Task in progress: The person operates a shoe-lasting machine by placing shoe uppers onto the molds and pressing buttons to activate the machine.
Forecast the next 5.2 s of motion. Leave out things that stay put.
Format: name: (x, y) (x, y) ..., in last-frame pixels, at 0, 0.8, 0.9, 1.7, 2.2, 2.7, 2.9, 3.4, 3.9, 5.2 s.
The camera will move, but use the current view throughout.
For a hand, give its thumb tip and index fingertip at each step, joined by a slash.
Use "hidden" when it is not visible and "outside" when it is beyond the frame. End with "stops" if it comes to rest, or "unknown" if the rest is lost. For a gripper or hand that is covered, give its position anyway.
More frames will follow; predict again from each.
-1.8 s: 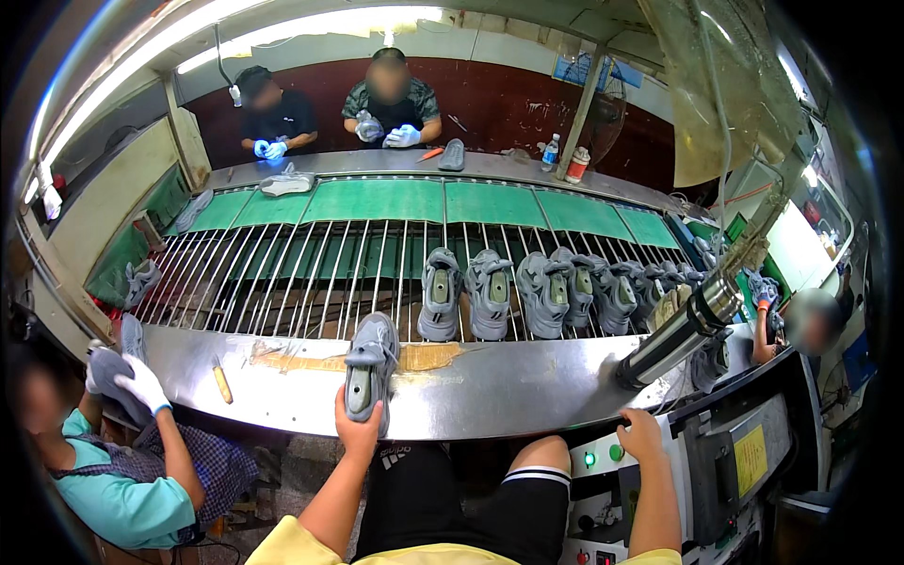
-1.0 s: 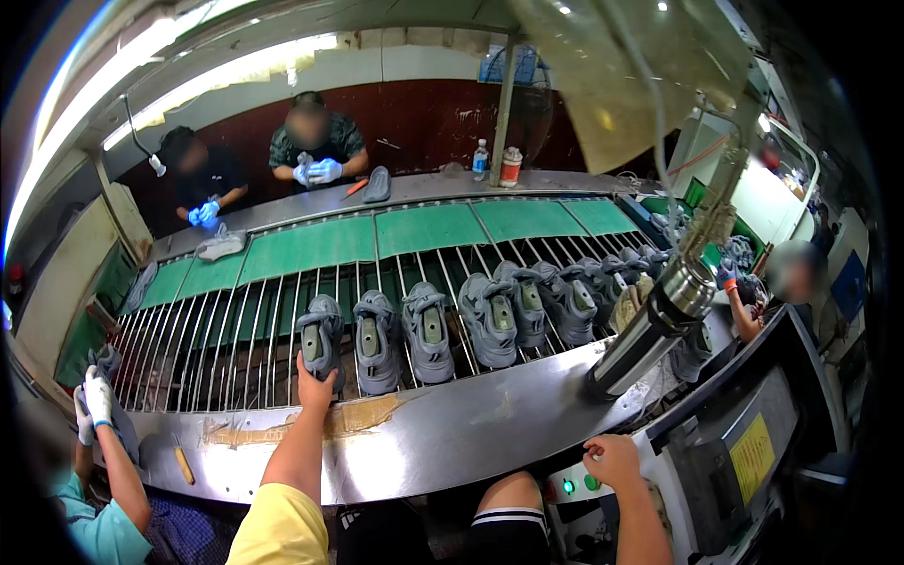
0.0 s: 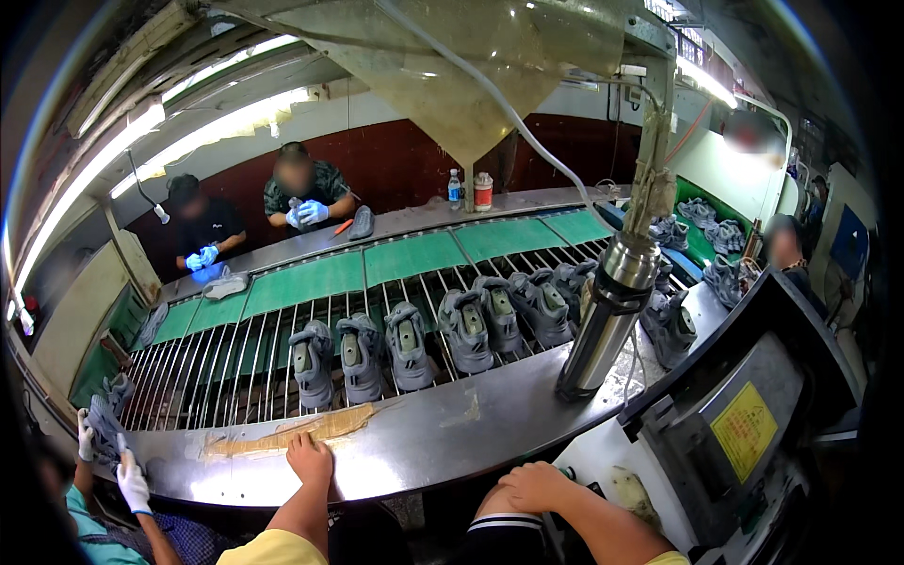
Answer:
grey sneaker on a green last: hidden hidden hidden hidden hidden hidden (722, 438) (725, 426) (722, 428) (268, 459)
left hand: (319, 444)/(307, 434) (316, 443)/(304, 434) (315, 443)/(303, 435) (312, 445)/(300, 437) (314, 444)/(302, 436) (317, 442)/(305, 434) (315, 442)/(303, 435) (314, 443)/(301, 434) (318, 445)/(304, 437) (278, 484)/(268, 467)
right hand: (512, 496)/(507, 481) (527, 489)/(528, 469) (526, 488)/(528, 469) (525, 488)/(529, 473) (527, 485)/(533, 471) (520, 482)/(519, 463) (519, 459)/(517, 448) (741, 398)/(768, 382) (738, 398)/(761, 401) (483, 489)/(475, 460)

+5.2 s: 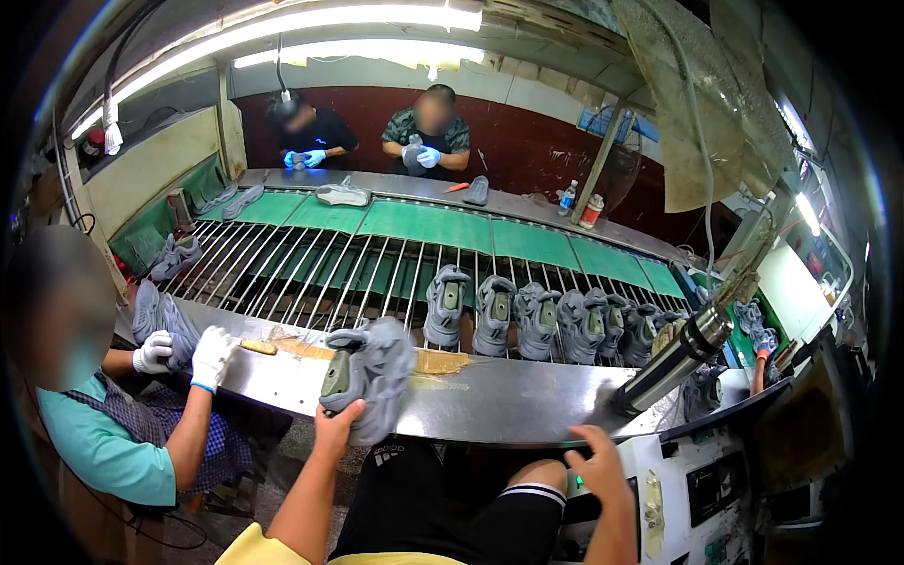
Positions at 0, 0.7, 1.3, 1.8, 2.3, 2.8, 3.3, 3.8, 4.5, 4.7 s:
grey sneaker on a green last: (370, 379) (408, 296) (440, 283) (491, 310) stops
left hand: (363, 406)/(348, 386) (390, 327)/(365, 312) (399, 327)/(378, 304) (386, 350)/(377, 334) (390, 380)/(383, 365) stops
right hand: (571, 456)/(573, 431) (611, 465)/(613, 449) (605, 464)/(610, 451) (574, 484)/(570, 474) stops

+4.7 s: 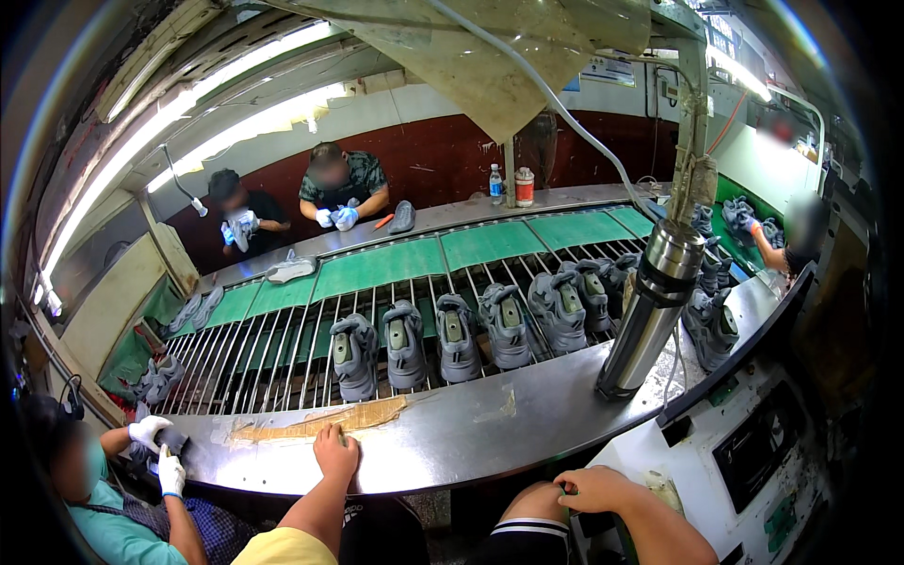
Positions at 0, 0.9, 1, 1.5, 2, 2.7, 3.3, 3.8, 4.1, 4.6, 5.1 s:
left hand: (348, 438)/(338, 428) (348, 439)/(338, 428) (349, 439)/(338, 428) (347, 440)/(336, 429) (347, 440)/(336, 429) (346, 441)/(335, 429) (345, 441)/(334, 430) (345, 442)/(334, 430) (346, 442)/(335, 430) (353, 440)/(342, 428) (377, 440)/(364, 431)
right hand: (563, 501)/(559, 484) (563, 501)/(559, 485) (564, 501)/(560, 485) (563, 501)/(559, 485) (564, 501)/(560, 485) (563, 502)/(560, 486) (564, 503)/(559, 486) (564, 503)/(559, 487) (565, 503)/(561, 486) (573, 497)/(569, 480) (525, 507)/(520, 488)

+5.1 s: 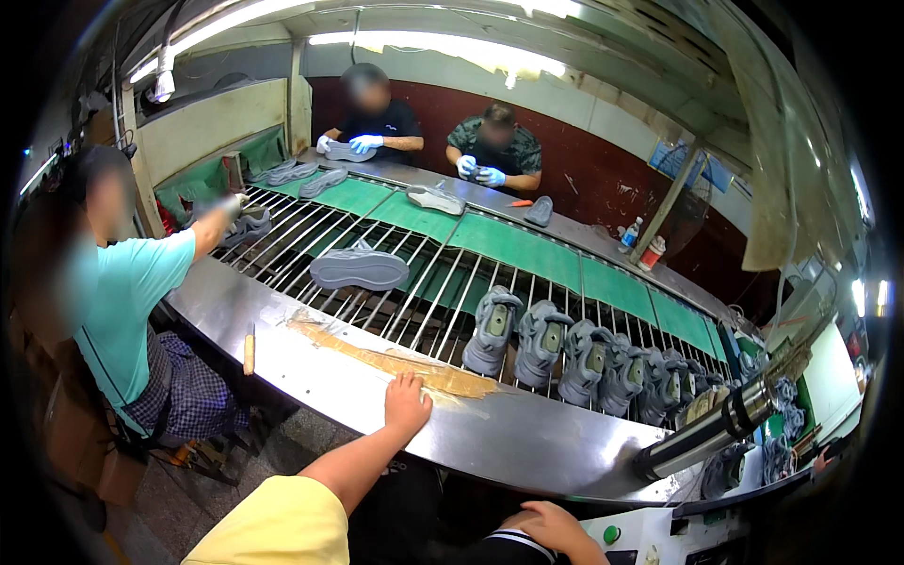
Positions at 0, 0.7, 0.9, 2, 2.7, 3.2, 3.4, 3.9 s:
grey sneaker on a green last: (359, 268) (374, 269) (367, 270) (499, 563) hidden hidden hidden hidden
left hand: (425, 395)/(419, 380) (382, 269)/(354, 282) (377, 251)/(347, 282) outside/(496, 544) (526, 433)/(513, 427) (475, 448)/(464, 447) (481, 460)/(473, 459) outside
right hand: (523, 524)/(525, 505) (455, 421)/(478, 404) (449, 417)/(469, 401) outside/(497, 527) unknown

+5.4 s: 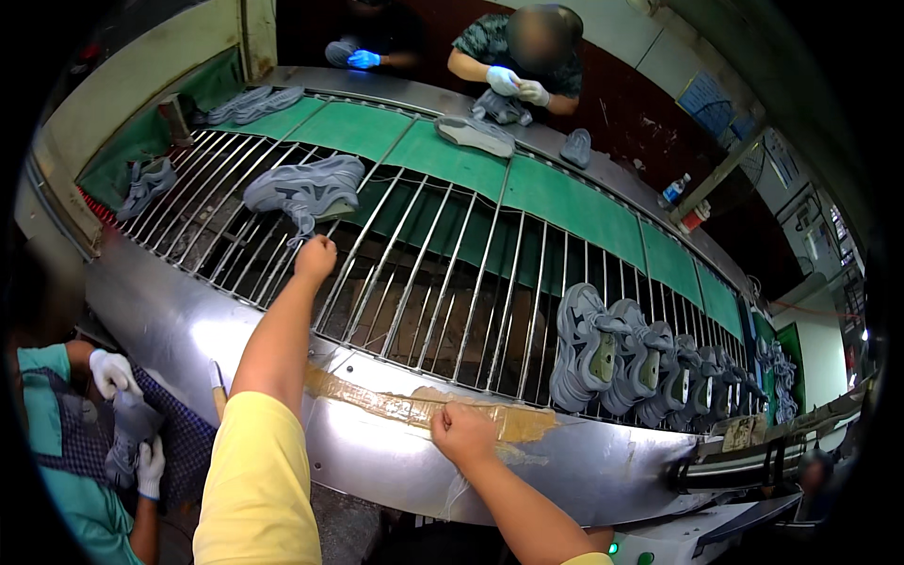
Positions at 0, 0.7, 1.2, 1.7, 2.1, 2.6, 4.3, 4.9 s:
grey sneaker on a green last: (304, 189) (313, 186) (295, 291) outside outside outside hidden hidden
left hand: (330, 241)/(329, 244) (297, 226)/(282, 224) (229, 264)/(229, 276) outside outside outside (577, 461)/(568, 468) (514, 425)/(502, 432)
right hand: (441, 414)/(451, 422) (436, 412)/(446, 422) (425, 400)/(432, 405) (409, 510)/(380, 519) outside outside unknown

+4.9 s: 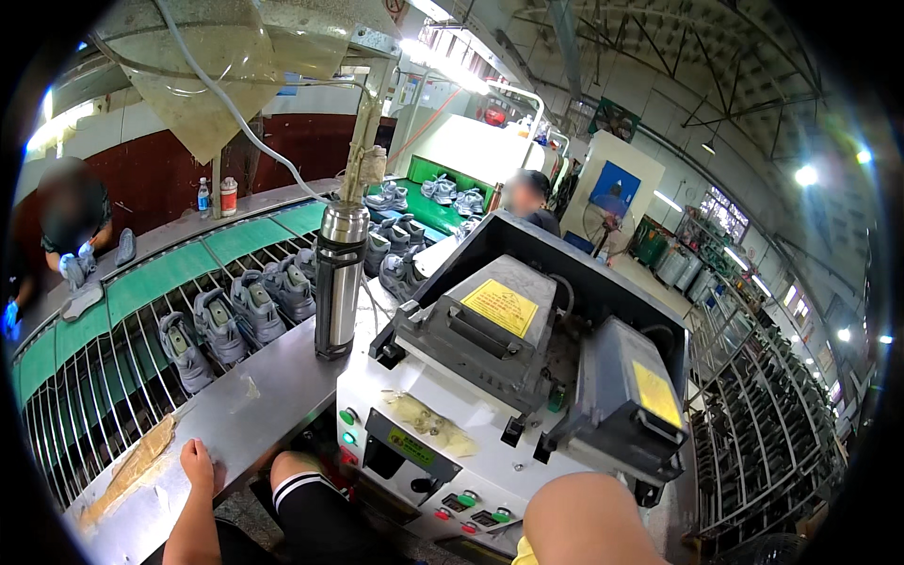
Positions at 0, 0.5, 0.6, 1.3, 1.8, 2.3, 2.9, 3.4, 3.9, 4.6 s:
grey sneaker on a green last: hidden (623, 418) (623, 418) (623, 418) (623, 418) (618, 406) (639, 443) (328, 474) (147, 481) (154, 366)
left hand: (193, 437)/(198, 449) (193, 435)/(200, 448) (194, 435)/(201, 448) (196, 424)/(202, 439) (203, 428)/(203, 440) (205, 437)/(204, 447) (221, 443)/(222, 453) (333, 521)/(313, 475) (166, 503)/(134, 492) (171, 385)/(143, 372)
right hand: outside outside outside outside (627, 436)/(651, 422) (604, 394)/(628, 381) (645, 454)/(666, 457) (460, 461)/(441, 429) (253, 534)/(234, 521) (178, 447)/(177, 443)

